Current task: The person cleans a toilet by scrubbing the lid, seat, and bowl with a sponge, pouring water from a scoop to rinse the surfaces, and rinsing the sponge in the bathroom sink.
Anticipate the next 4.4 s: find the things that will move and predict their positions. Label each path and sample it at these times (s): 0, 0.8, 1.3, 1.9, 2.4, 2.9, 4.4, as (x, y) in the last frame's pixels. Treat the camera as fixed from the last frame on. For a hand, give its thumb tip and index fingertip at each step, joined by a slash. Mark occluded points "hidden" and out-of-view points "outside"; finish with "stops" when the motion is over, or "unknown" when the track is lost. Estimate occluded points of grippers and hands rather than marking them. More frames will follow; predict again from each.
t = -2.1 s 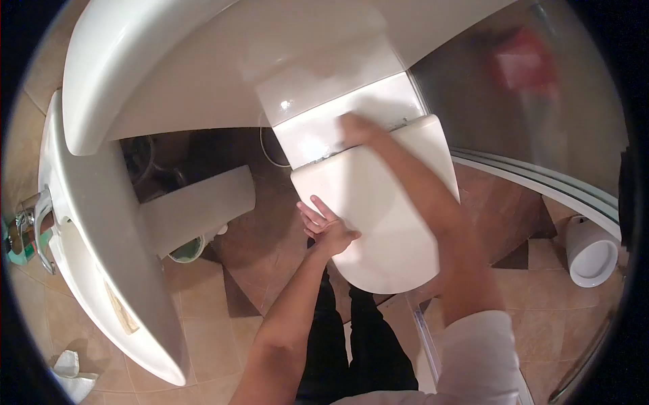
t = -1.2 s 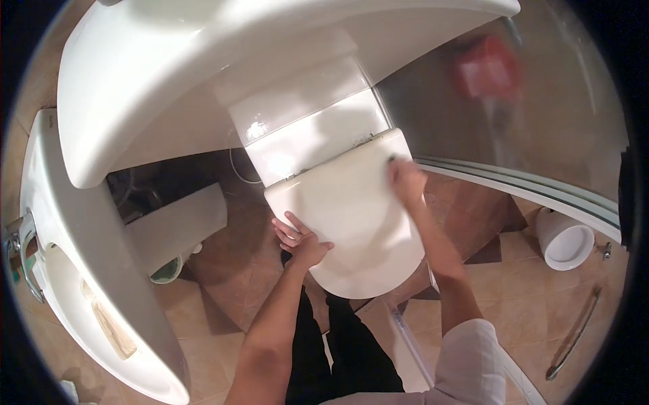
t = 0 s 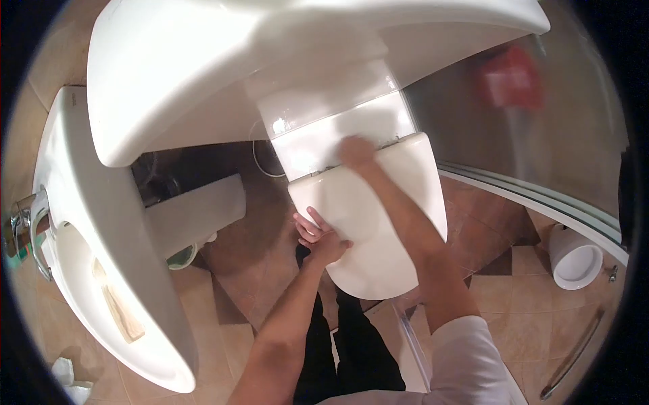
dark scouring sponge: hidden hidden hidden (305, 139) (355, 140) (382, 111) (395, 91)
right hand: (345, 147)/(349, 150) (324, 126)/(334, 119) (338, 127)/(346, 118) (302, 154)/(298, 149) (355, 138)/(357, 137) (377, 114)/(381, 112) (392, 88)/(402, 88)

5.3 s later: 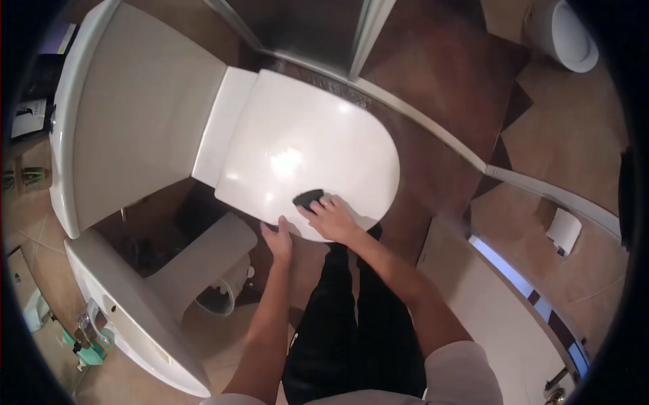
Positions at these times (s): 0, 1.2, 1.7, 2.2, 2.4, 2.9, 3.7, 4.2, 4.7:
dark scouring sponge: (308, 199) (406, 168) (428, 193) (390, 217) (377, 222) (262, 153) (258, 81) (228, 134) (247, 119)
white toilet lid: (306, 154) (305, 158) (304, 170) (173, 124) (165, 123) (153, 137) stops
left hand: (282, 216)/(266, 211) (304, 231)/(316, 231) (269, 256)/(289, 249) (135, 218)/(135, 220) (130, 210)/(131, 212) (238, 202)/(228, 209) (278, 197)/(243, 211) (280, 200)/(243, 214) (274, 196)/(239, 211)
right hand: (320, 212)/(307, 198) (408, 171)/(410, 152) (446, 200)/(442, 176) (405, 219)/(400, 200) (393, 220)/(385, 208) (267, 156)/(269, 137) (271, 91)/(258, 79) (241, 151)/(225, 141) (236, 134)/(238, 128)

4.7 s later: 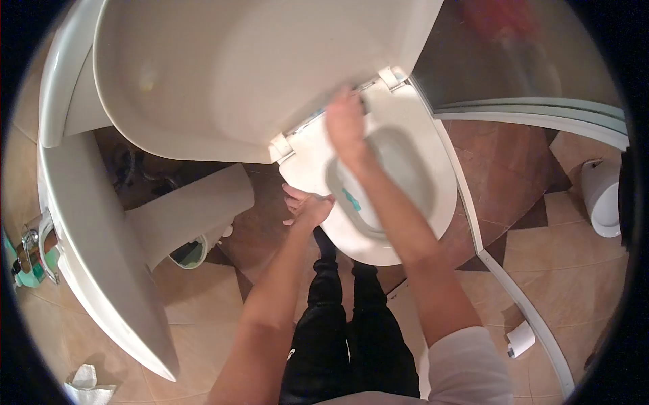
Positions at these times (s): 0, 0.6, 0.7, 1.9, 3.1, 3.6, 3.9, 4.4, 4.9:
dark scouring sponge: (357, 101) (304, 131) (304, 127) (231, 114) (330, 137) (330, 150) (332, 148) (383, 168) (483, 266)
left hand: (335, 196)/(282, 188) (333, 197)/(282, 187) (333, 197)/(282, 187) (333, 200)/(283, 190) (333, 201)/(283, 188) (227, 255)/(221, 251) (202, 296)/(194, 291) (167, 400)/(157, 401) (123, 346)/(117, 340)
right hand: (336, 109)/(342, 103) (312, 139)/(309, 127) (351, 119)/(346, 104) (245, 121)/(246, 123) (330, 156)/(317, 137) (322, 167)/(315, 146) (324, 165)/(320, 144) (383, 178)/(384, 151) (492, 273)/(486, 267)

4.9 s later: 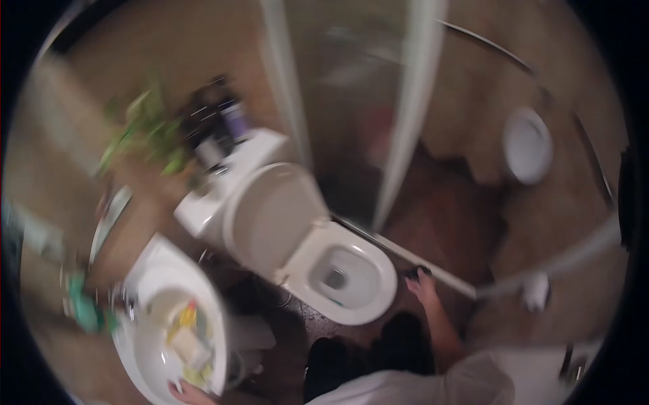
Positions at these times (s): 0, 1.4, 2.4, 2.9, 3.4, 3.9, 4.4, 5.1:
dark scouring sponge: (417, 273) (451, 151) (397, 128) (397, 130) (444, 123) (470, 131) (443, 176) (312, 273)
green plastic water scoop: hidden (393, 115) (379, 142) (388, 135) (395, 107) (426, 132) (419, 227) (313, 267)
left hand: (176, 378)/(168, 379) (393, 127)/(389, 127) (383, 149)/(378, 150) (387, 137)/(386, 142) (395, 110)/(400, 113) (429, 137)/(435, 144) (429, 232)/(434, 242) (327, 269)/(336, 273)
right hand: (419, 269)/(417, 271) (452, 149)/(452, 154) (400, 129)/(400, 127) (399, 129)/(399, 127) (447, 121)/(446, 124) (472, 127)/(470, 133) (439, 171)/(435, 174) (315, 271)/(308, 269)

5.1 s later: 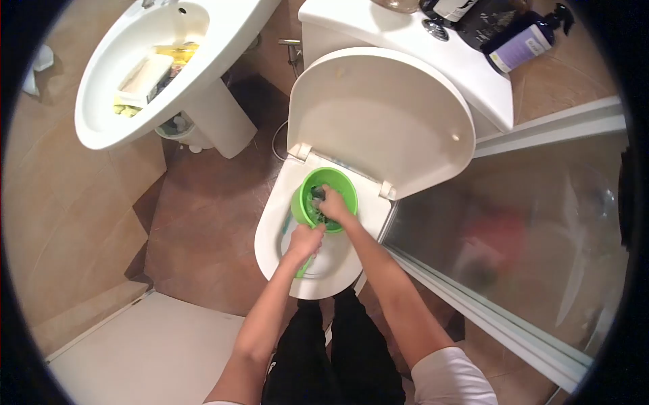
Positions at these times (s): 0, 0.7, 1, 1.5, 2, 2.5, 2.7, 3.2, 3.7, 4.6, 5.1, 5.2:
dark scouring sponge: (318, 196) (404, 167) (400, 185) (420, 165) (408, 125) (366, 82) (371, 96) (378, 91) (361, 99) (392, 91) (411, 87) (434, 108)
green plastic water scoop: (324, 204) (357, 114) (408, 103) (412, 113) (342, 151) (306, 148) (325, 120) (438, 126) (391, 159) (437, 122) (381, 171) (347, 181)
left hand: (324, 228)/(321, 240) (361, 128)/(369, 143) (411, 81)/(455, 115) (390, 119)/(411, 146) (297, 200)/(321, 192) (281, 190)/(306, 193) (293, 125)/(356, 141) (365, 152)/(412, 170) (328, 209)/(358, 198) (464, 136)/(495, 167) (310, 217)/(349, 206) (303, 233)/(331, 218)
right hand: (322, 200)/(323, 191) (405, 168)/(407, 163) (402, 182)/(402, 178) (419, 173)/(425, 155) (380, 135)/(368, 114) (372, 103)/(361, 85) (381, 111)/(373, 94) (362, 110)/(353, 86) (369, 116)/(359, 96) (401, 161)/(392, 144) (424, 110)/(423, 88) (440, 124)/(442, 107)

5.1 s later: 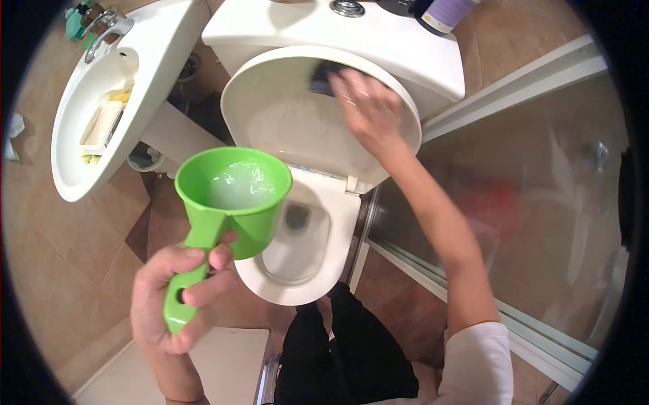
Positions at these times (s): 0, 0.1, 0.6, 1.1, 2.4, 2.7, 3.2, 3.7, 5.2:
dark scouring sponge: (328, 78) (360, 94) (309, 139) (303, 150) (286, 171) (340, 181) (326, 175) (359, 192) (320, 173)
green plastic water scoop: (231, 200) (224, 210) (210, 228) (219, 220) (250, 211) (228, 229) (233, 222) stops
left hand: (188, 251)/(230, 234) (198, 263)/(229, 243) (206, 279)/(223, 273) (217, 246)/(231, 251) (230, 247)/(249, 237) (213, 268)/(226, 268) (214, 264)/(226, 253) stops
right hand: (350, 99)/(339, 76) (372, 109)/(368, 91) (329, 147)/(314, 135) (316, 158)/(301, 149) (290, 186)/(285, 171) (331, 192)/(333, 175) (331, 179)/(332, 179) (349, 203)/(356, 188) (319, 176)/(321, 175)

